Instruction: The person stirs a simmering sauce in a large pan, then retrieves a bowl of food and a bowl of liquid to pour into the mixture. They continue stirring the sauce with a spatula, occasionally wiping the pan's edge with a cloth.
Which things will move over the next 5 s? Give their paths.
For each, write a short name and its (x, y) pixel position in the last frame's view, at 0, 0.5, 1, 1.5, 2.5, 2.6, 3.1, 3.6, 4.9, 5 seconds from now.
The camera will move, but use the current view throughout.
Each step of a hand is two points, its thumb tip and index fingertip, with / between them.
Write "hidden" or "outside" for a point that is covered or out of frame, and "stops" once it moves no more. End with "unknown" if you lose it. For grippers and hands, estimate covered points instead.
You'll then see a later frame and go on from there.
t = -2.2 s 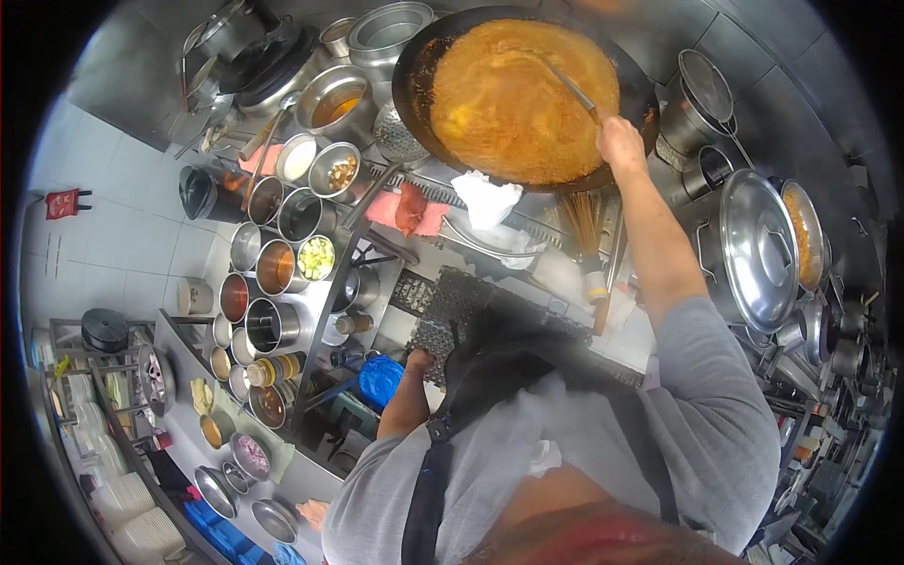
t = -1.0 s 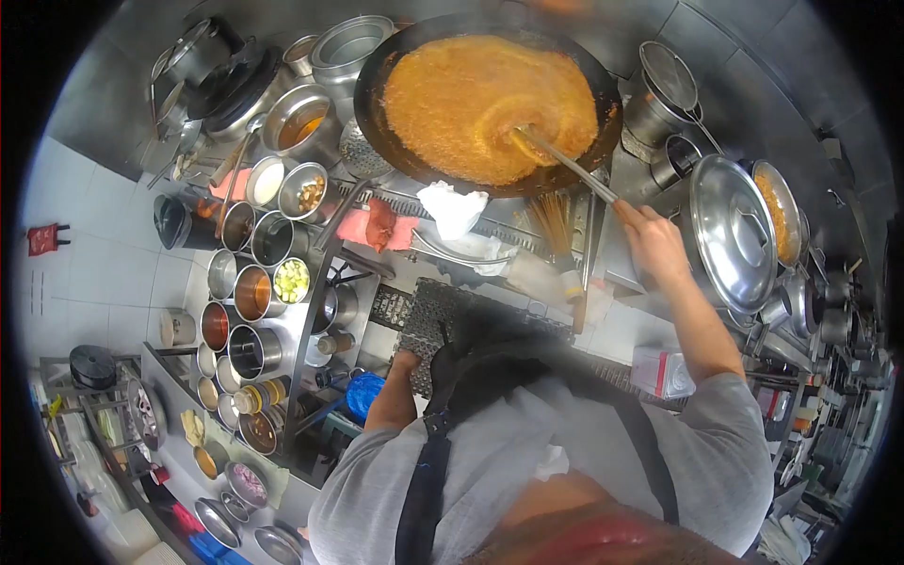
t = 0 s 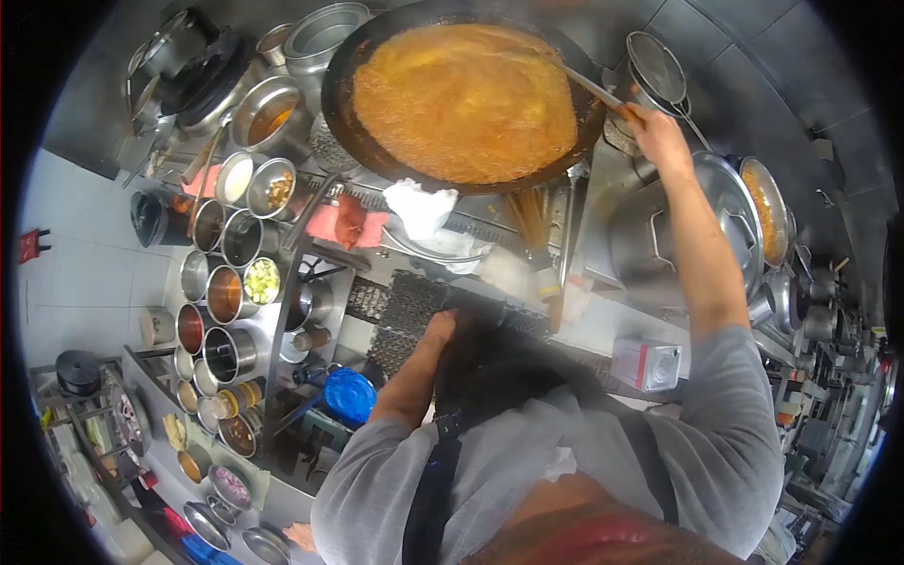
long metal spatula with wooden handle: (593, 89) (642, 148) (549, 164) (468, 105) (643, 125) (636, 139) (532, 147) (513, 74) (526, 143) (516, 128)
left hand: (457, 316)/(454, 311) (484, 315)/(482, 306) (458, 344)/(452, 338) (414, 381)/(408, 378) (504, 302)/(497, 284) (504, 306)/(500, 287) (494, 308)/(493, 293) (366, 387)/(363, 387) (386, 356)/(385, 353) (392, 354)/(388, 353)
right hand: (633, 116)/(628, 100) (720, 194)/(709, 166) (625, 203)/(610, 177) (526, 145)/(518, 121) (716, 176)/(703, 144) (716, 191)/(701, 158) (596, 200)/(583, 170) (552, 113)/(545, 88) (580, 199)/(567, 172) (567, 179)/(555, 151)

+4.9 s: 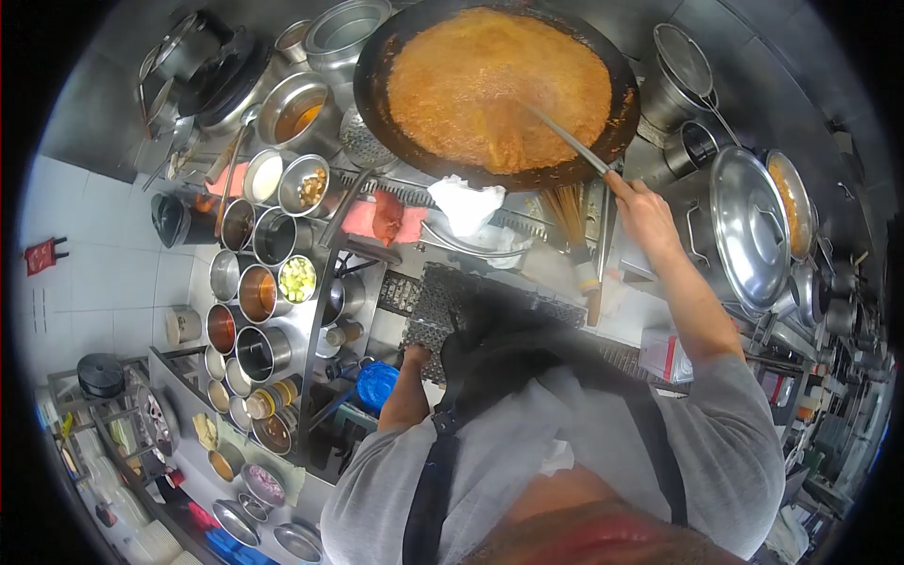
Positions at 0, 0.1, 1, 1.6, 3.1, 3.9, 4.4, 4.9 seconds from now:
long metal spatula with wooden handle: (571, 140) (559, 125) (645, 102) (636, 194) (604, 64) (623, 187) (555, 98) (639, 96)
left hand: (422, 350)/(421, 347) (428, 348)/(424, 347) (423, 351)/(418, 354) (431, 334)/(426, 333) (415, 362)/(412, 361) (433, 329)/(428, 329) (418, 352)/(417, 350) (423, 354)/(419, 357)
right hand: (624, 196)/(611, 169) (610, 176)/(599, 149) (688, 146)/(686, 122) (711, 257)/(706, 228) (641, 98)/(631, 76) (684, 255)/(676, 226) (596, 138)/(588, 113) (680, 139)/(677, 116)

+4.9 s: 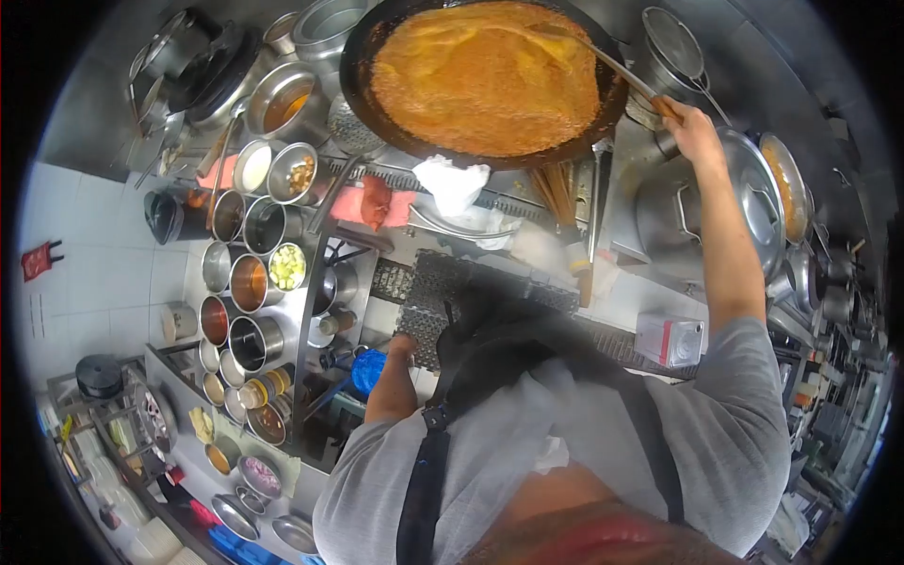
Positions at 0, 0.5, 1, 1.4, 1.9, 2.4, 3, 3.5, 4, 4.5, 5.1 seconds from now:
long metal spatula with wooden handle: (624, 73) (675, 155) (557, 135) (518, 76) (607, 68) (633, 144) (536, 104) (566, 87) (637, 155) (578, 97) (630, 94)
steel bowl for yellow food: hidden hidden hidden hidden hidden hidden outside outside (437, 499) (398, 64) (495, 2)
left hand: (416, 340)/(412, 343) (430, 308)/(427, 309) (424, 338)/(418, 338) (420, 338)/(415, 339) (423, 352)/(420, 350) (433, 316)/(426, 315) (458, 490)/(454, 484) outside (447, 504)/(440, 502) (357, 85)/(342, 93) (476, 10)/(470, 3)
right hand: (668, 115)/(664, 92) (744, 223)/(738, 192) (616, 188)/(602, 162) (564, 111)/(557, 89) (653, 107)/(648, 89) (709, 203)/(702, 176) (574, 119)/(574, 100) (613, 93)/(612, 82) (688, 193)/(681, 172) (614, 136)/(612, 115) (668, 166)/(670, 144)

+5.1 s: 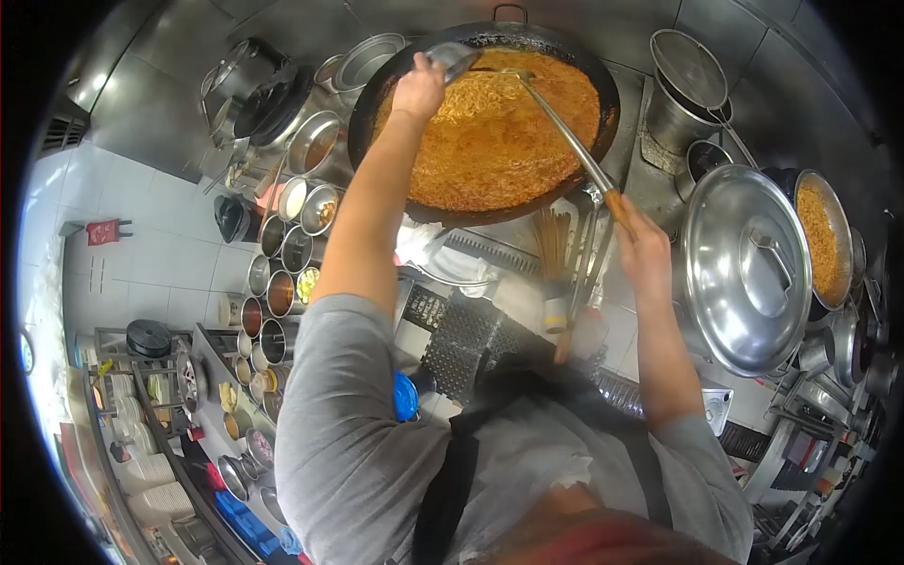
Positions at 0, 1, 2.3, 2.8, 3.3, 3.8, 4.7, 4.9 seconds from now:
long metal spatula with wooden handle: (572, 141) (505, 166) (577, 171) (499, 146) (511, 179) (528, 229) (522, 106) (554, 121)
steel bowl for yellow food: (449, 61) (374, 420) (400, 454) (422, 563) outside outside outside hidden
steel bowl for white liquid: outside outside outside outside outside outside (350, 476) (325, 397)
left hand: (433, 72)/(429, 64) (373, 438)/(371, 443) (406, 472)/(398, 470) outside outside outside (358, 503)/(350, 508) (320, 427)/(312, 428)
right hand: (622, 222)/(625, 195) (548, 192)/(546, 177) (638, 183)/(634, 164) (522, 158)/(521, 143) (562, 130)/(576, 123) (587, 261)/(577, 236) (560, 136)/(560, 114) (598, 165)/(597, 142)

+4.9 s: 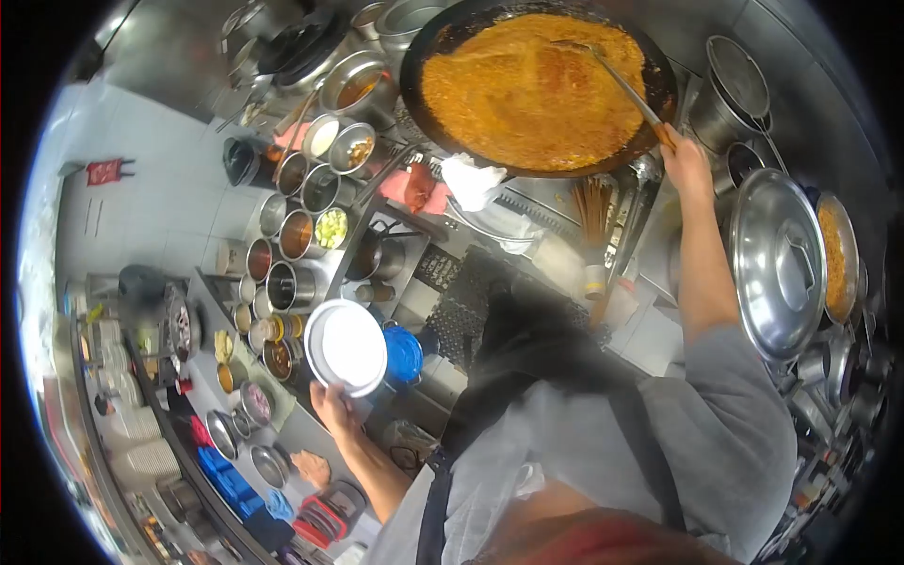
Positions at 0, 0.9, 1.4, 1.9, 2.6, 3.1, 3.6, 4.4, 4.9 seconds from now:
long metal spatula with wooden handle: (630, 93) (576, 176) (496, 86) (594, 63) (607, 159) (639, 122) (661, 154) (579, 104) (636, 92)
steel bowl for white liquid: (346, 347) (370, 226) (361, 258) (365, 234) (465, 47) outside (488, 3) (381, 323) (360, 407)
left hand: (338, 381)/(329, 382) (350, 252)/(341, 252) (342, 287)/(332, 287) (344, 263)/(333, 263) (433, 47)/(426, 47) (485, 1)/outside (466, 6)/outside (369, 348)/(363, 353) (367, 416)/(366, 419)
right hand: (667, 142)/(666, 121) (653, 261)/(650, 225) (542, 133)/(543, 107) (632, 101)/(626, 83) (658, 236)/(656, 204) (676, 229)/(687, 198) (712, 266)/(720, 233) (621, 141)/(610, 125) (660, 110)/(665, 100)

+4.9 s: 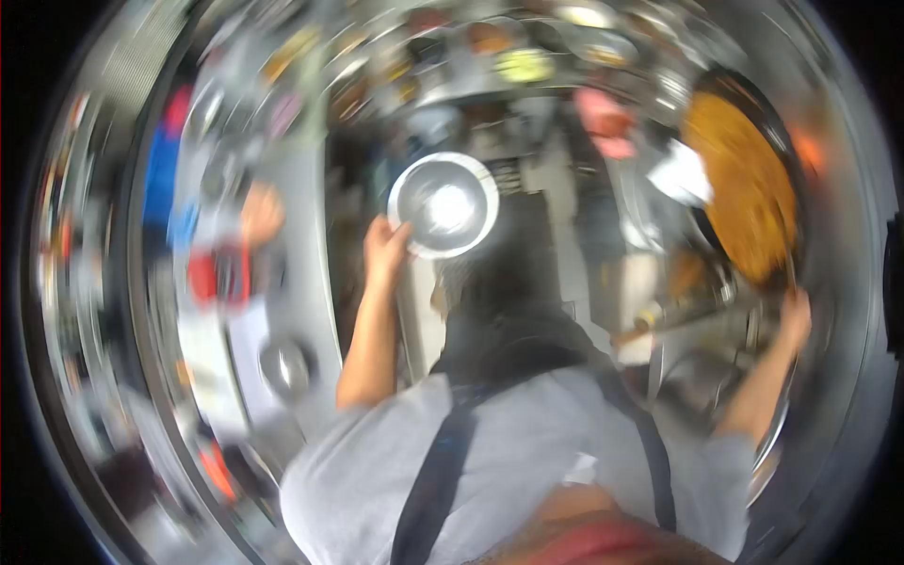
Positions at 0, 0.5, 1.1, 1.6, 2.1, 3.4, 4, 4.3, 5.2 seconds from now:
long metal spatula with wooden handle: (788, 261) (753, 268) (764, 214) (771, 301) (754, 226) (759, 258) (760, 189) (785, 208) (756, 246)
steel bowl for white liquid: (444, 205) (285, 368) (251, 365) (210, 359) hidden hidden hidden hidden hidden
white cloth: (681, 174) (681, 174) (681, 174) (681, 174) (681, 174) (686, 174) (674, 184) (671, 185) (667, 190)
left hand: (409, 219)/(403, 221) (296, 387)/(290, 390) (259, 385)/(261, 386) (249, 334)/(255, 334) (283, 555)/outside (725, 175)/(740, 172) (692, 182)/(713, 179) (692, 170)/(711, 171) (694, 171)/(705, 175)
right hand: (789, 285)/(793, 285) (757, 303)/(765, 295) (765, 240)/(772, 243) (777, 350)/(785, 338) (748, 281)/(756, 262) (749, 329)/(763, 307) (748, 229)/(758, 223) (775, 248)/(780, 241) (744, 310)/(756, 291)

